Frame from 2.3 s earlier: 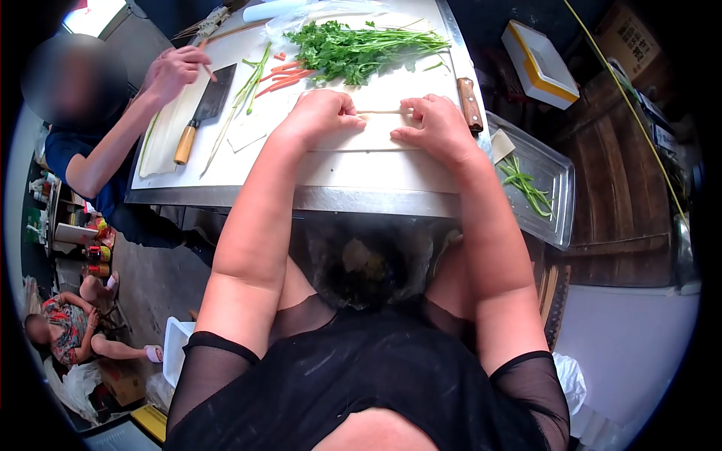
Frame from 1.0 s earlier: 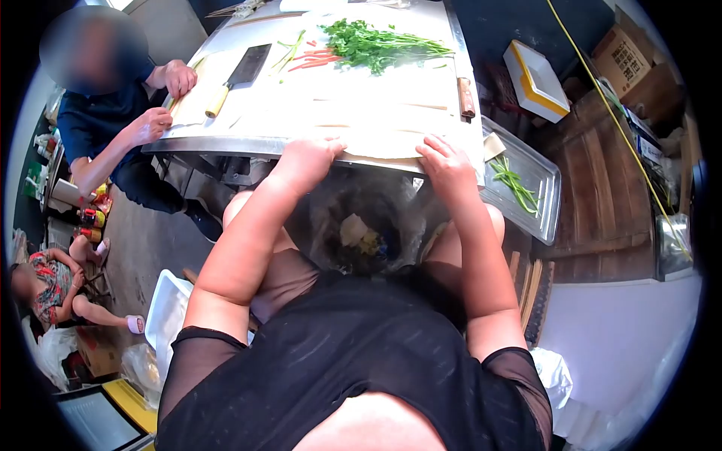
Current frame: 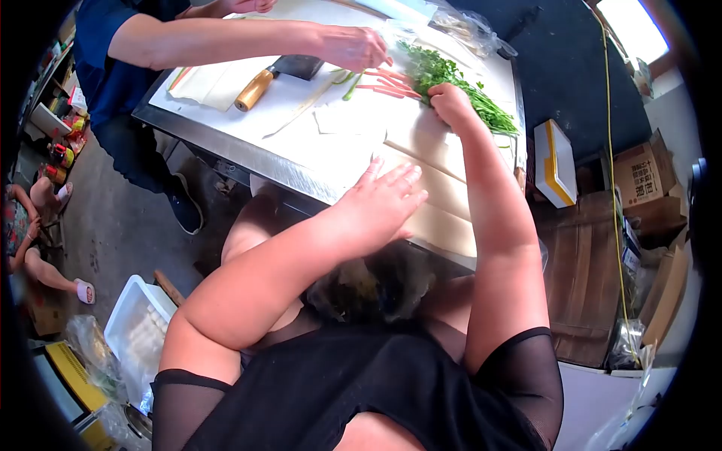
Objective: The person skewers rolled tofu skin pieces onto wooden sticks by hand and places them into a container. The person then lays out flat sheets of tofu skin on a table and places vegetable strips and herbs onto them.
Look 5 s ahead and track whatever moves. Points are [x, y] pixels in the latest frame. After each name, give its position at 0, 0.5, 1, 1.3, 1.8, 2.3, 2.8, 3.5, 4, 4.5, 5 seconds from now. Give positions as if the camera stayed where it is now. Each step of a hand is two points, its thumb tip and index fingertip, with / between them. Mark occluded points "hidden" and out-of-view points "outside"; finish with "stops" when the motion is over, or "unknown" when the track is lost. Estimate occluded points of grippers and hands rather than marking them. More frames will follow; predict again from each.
red vegetable strip: hidden hidden hidden hidden hidden hidden hidden hidden [441, 69] [438, 118] [465, 159]
red vegetable strip: hidden hidden hidden hidden hidden hidden hidden hidden [434, 86] [457, 138] [506, 172]
left hand: [407, 230]/[421, 191] [411, 244]/[431, 208] [415, 269]/[440, 241] stops
right hand: [435, 100]/[428, 92] [430, 81]/[418, 70] [425, 85]/[420, 82] [419, 87]/[420, 85] [420, 90]/[416, 87] [416, 104]/[422, 103] [418, 106]/[420, 100] [422, 103]/[422, 96] [443, 77]/[441, 88] [445, 128]/[446, 139] [489, 166]/[482, 164]

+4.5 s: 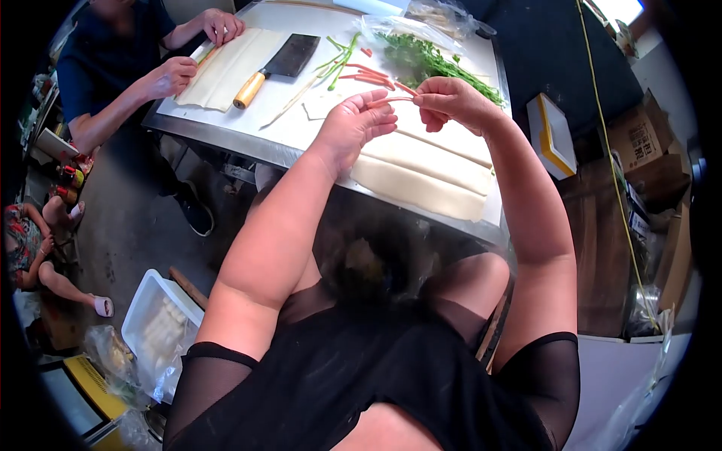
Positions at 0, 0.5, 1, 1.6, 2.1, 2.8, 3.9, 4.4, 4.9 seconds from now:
red vegetable strip: [404, 88] [431, 119] [391, 132] [378, 157] [414, 167] [379, 159] stops
red vegetable strip: [411, 94] [440, 112] [418, 131] [395, 151] [447, 172] [451, 185] [442, 179] stops
left hand: [387, 105]/[387, 94] [393, 71]/[391, 68] [406, 104]/[409, 112] [367, 141]/[369, 134] [402, 153]/[401, 145] [450, 182]/[450, 177] [381, 165]/[388, 154] [382, 156]/[387, 145] [375, 142]/[376, 134]
right hand: [413, 97]/[417, 107] [458, 123]/[453, 124] [418, 113]/[415, 117] [407, 162]/[408, 163] [470, 180]/[468, 174] [487, 190]/[488, 186] [368, 50]/[369, 50] [379, 48]/[381, 48] [370, 59]/[377, 57]

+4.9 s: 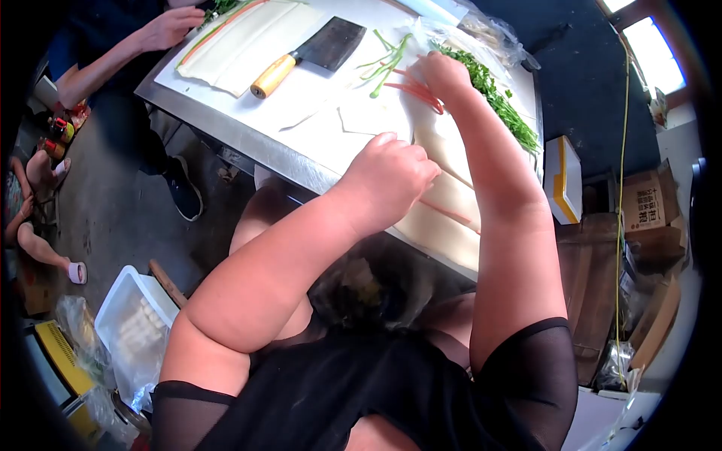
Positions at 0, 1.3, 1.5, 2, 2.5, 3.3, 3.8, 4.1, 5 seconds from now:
red vegetable strip: [415, 81] [444, 208] [445, 208] [464, 218] stops
green onion stalk: hidden hidden hidden hidden hidden hidden [526, 286] [514, 273] [567, 281]
left hand: [424, 184]/[428, 174] [409, 169]/[405, 163] [431, 195]/[438, 188] [466, 235]/[478, 227] [484, 236]/[476, 227] [485, 235]/[484, 234] [478, 236]/[494, 227] [486, 228]/[501, 216] [507, 242]/[524, 228]
right hand: [421, 69]/[428, 68] [480, 231]/[481, 230] [481, 232]/[479, 228] [513, 297]/[513, 290] [484, 334]/[489, 328] [482, 324]/[484, 320] [503, 296]/[504, 289] [510, 279]/[510, 273] [566, 300]/[571, 286]

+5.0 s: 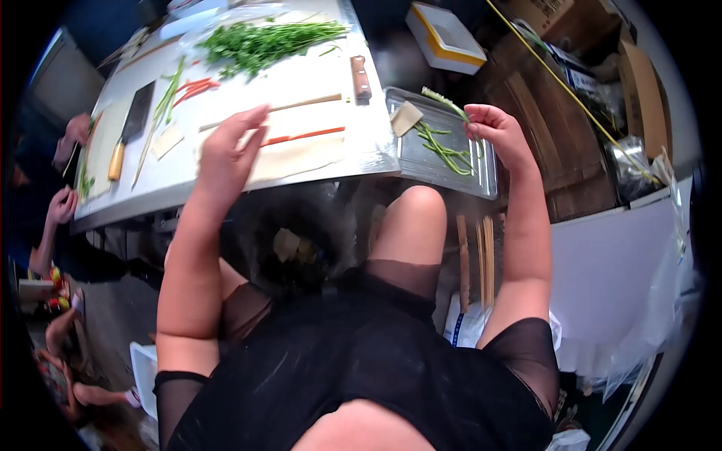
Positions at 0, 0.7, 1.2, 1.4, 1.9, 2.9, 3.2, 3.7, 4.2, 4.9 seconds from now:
green onion stalk: [453, 107] [302, 252] [318, 247] [324, 241] [369, 200] [264, 139] [266, 140] [285, 132] [271, 136] [286, 132]
left hand: [264, 129]/[268, 106] [294, 254]/[309, 262] [289, 261]/[294, 270] [282, 255]/[289, 263] [277, 269]/[293, 226] [206, 146]/[204, 145] [214, 154]/[212, 154] [211, 153]/[211, 150] [205, 129]/[213, 112] [279, 164]/[264, 126]
right hand: [471, 126]/[465, 109] [318, 240]/[311, 233] [333, 234]/[330, 228] [342, 229]/[337, 223] [375, 192]/[376, 186] [327, 117]/[324, 111] [328, 125]/[321, 122] [353, 113]/[352, 106] [345, 139]/[353, 133] [350, 124]/[352, 121]

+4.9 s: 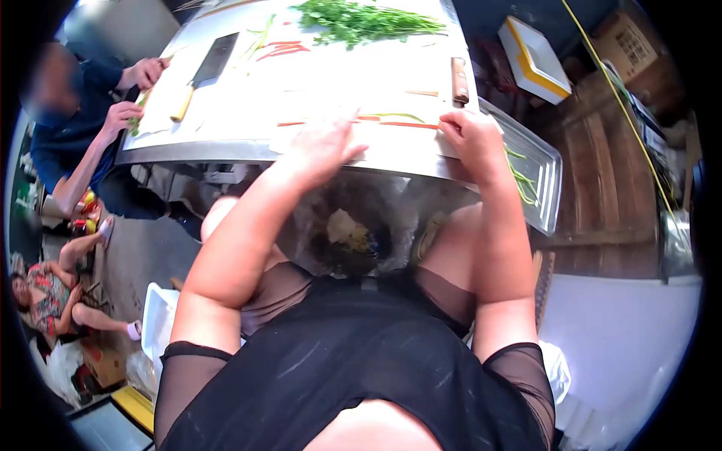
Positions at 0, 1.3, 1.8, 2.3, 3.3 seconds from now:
cilantro sprig: hidden hidden [393, 28] outside [317, 113]
left hand: [364, 145]/[355, 103] [364, 148]/[364, 111] [357, 153]/[359, 109] [341, 136]/[336, 96] [248, 93]/[252, 78]
right hand: [444, 124]/[446, 121] [411, 39]/[412, 35] [402, 37]/[404, 37] outside [347, 104]/[342, 101]

